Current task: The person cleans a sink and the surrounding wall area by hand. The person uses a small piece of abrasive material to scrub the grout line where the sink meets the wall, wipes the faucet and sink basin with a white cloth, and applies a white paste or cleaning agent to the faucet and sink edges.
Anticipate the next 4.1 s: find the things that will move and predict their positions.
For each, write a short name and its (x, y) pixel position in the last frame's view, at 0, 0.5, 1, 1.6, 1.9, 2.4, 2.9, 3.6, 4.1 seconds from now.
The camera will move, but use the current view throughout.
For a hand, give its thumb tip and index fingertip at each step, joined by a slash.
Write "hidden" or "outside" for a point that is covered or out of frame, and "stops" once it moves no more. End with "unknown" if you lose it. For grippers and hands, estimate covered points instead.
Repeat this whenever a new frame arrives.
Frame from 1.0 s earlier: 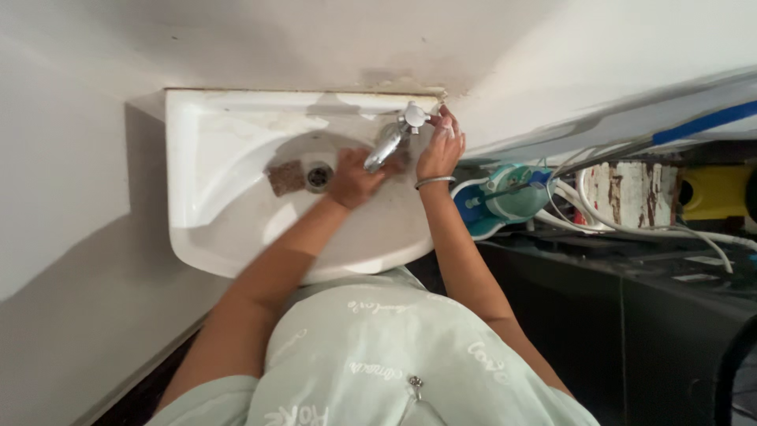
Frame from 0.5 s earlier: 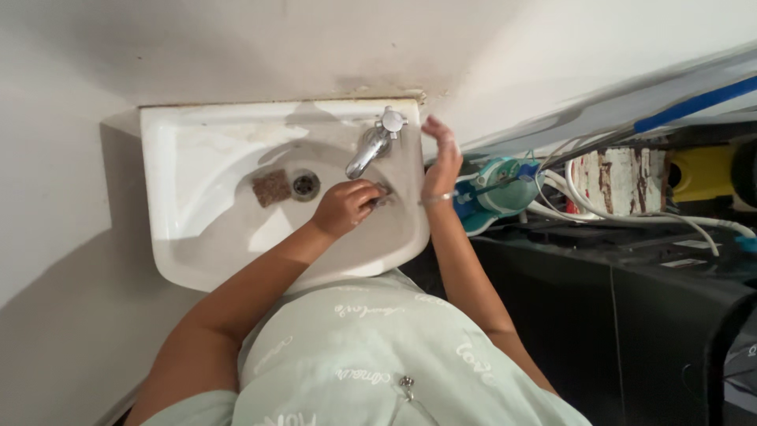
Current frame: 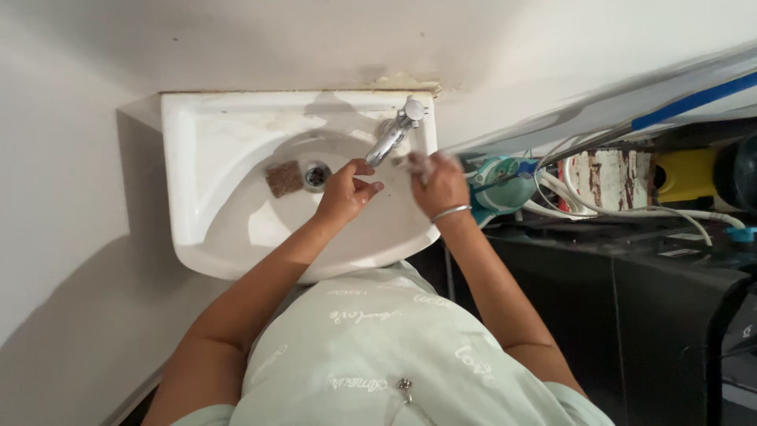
small gray steel wool scrubber: (418, 166) (418, 141) (401, 154) (414, 157) (422, 172) (420, 158) (418, 144) (422, 141) (428, 133)
left hand: (379, 187)/(370, 170) (359, 187)/(355, 178) (360, 194)/(354, 180) (356, 187)/(349, 177) (347, 181)/(340, 174) (346, 181)/(338, 170) (345, 177)/(338, 168) stops
right hand: (404, 176)/(403, 162) (407, 151)/(417, 137) (399, 167)/(398, 139) (409, 162)/(403, 152) (420, 183)/(425, 163) (417, 149)/(420, 131) (410, 157)/(424, 141) (417, 143)/(428, 138) (420, 140)/(428, 130)

